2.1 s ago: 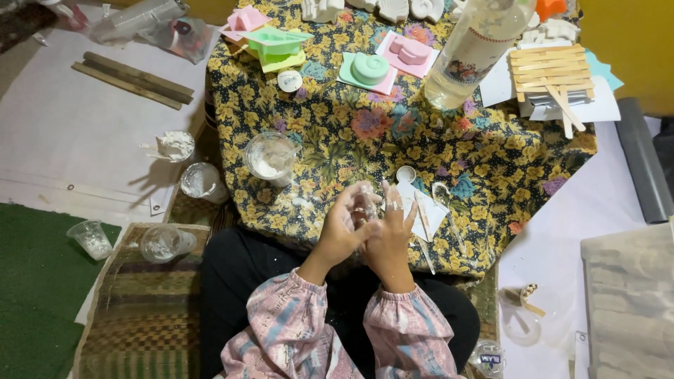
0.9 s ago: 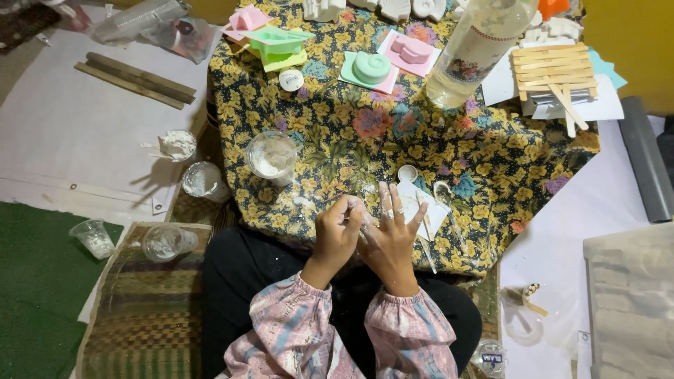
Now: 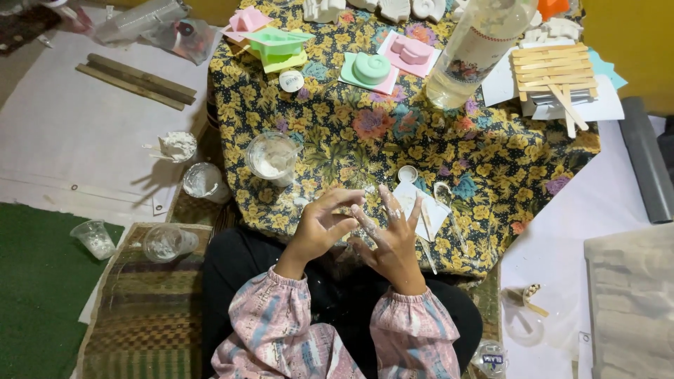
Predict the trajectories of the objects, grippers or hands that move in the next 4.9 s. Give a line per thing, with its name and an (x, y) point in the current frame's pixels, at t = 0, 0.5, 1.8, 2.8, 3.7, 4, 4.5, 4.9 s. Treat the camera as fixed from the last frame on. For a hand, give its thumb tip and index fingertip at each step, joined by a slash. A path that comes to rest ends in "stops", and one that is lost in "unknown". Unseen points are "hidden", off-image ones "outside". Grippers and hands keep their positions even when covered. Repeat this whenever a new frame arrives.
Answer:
left hand: (358, 214)/(362, 196) (371, 216)/(358, 233) (350, 194)/(358, 210) (357, 207)/(351, 221) (367, 230)/(362, 213) (352, 204)/(360, 211) (345, 212)/(376, 192) (346, 186)/(355, 166)
right hand: (347, 239)/(351, 208) (342, 247)/(348, 239) (342, 244)/(346, 237) (329, 258)/(336, 238) (327, 257)/(337, 232) (324, 259)/(333, 237) (415, 244)/(410, 187) (366, 226)/(368, 189)

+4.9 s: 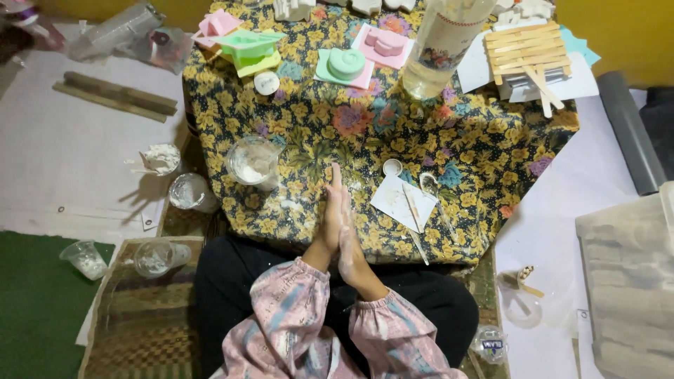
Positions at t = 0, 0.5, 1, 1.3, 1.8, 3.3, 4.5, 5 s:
left hand: (328, 183)/(337, 162) (371, 216)/(376, 209) (345, 196)/(348, 222) (336, 195)/(338, 208) (355, 209)/(357, 207) (400, 263)/(403, 199) (366, 210)/(361, 233) (364, 217)/(357, 189)
right hand: (349, 222)/(350, 185) (360, 203)/(381, 171) (350, 225)/(346, 190) (374, 207)/(370, 223) (368, 214)/(380, 224) (408, 190)/(395, 165) (410, 221)/(383, 221) (405, 212)/(407, 175)

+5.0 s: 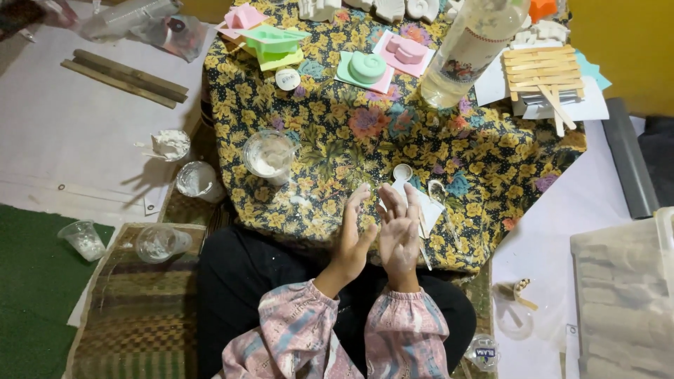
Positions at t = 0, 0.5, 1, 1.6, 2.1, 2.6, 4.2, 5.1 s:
left hand: (374, 220)/(367, 192) (361, 196)/(397, 164) (325, 175)/(387, 149) (371, 187)/(427, 188) (367, 241)/(385, 189) (400, 250)/(421, 206) (394, 292)/(416, 231) (392, 295)/(417, 263)
right hand: (413, 218)/(415, 183) (399, 199)/(399, 177) (386, 206)/(396, 174) (381, 254)/(419, 198) (384, 226)/(382, 198) (424, 210)/(408, 218) (428, 231)/(412, 202) (401, 237)/(426, 204)

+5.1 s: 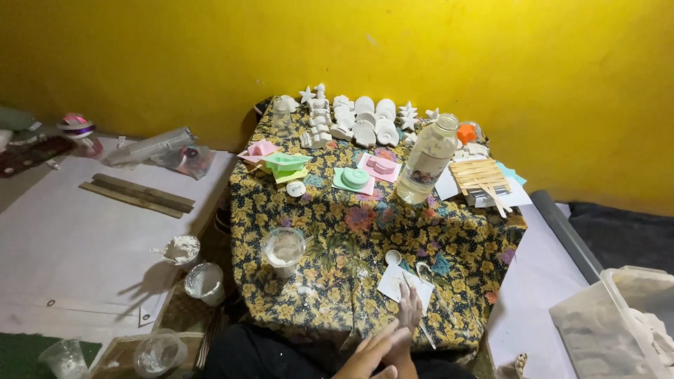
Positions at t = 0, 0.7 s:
left hand: (386, 360)/(402, 333) (330, 316)/(332, 334)
right hand: (385, 312)/(400, 282) (408, 309)/(405, 317)

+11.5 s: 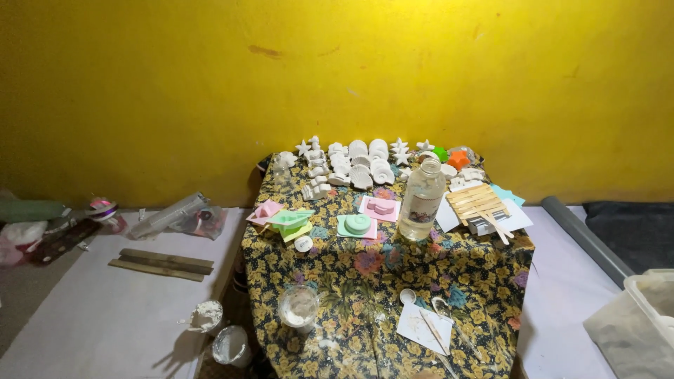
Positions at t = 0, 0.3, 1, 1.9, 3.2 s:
right hand: (413, 369)/(401, 378) (405, 357)/(390, 362) (414, 323)/(407, 331) (398, 297)/(402, 268) (472, 374)/outside

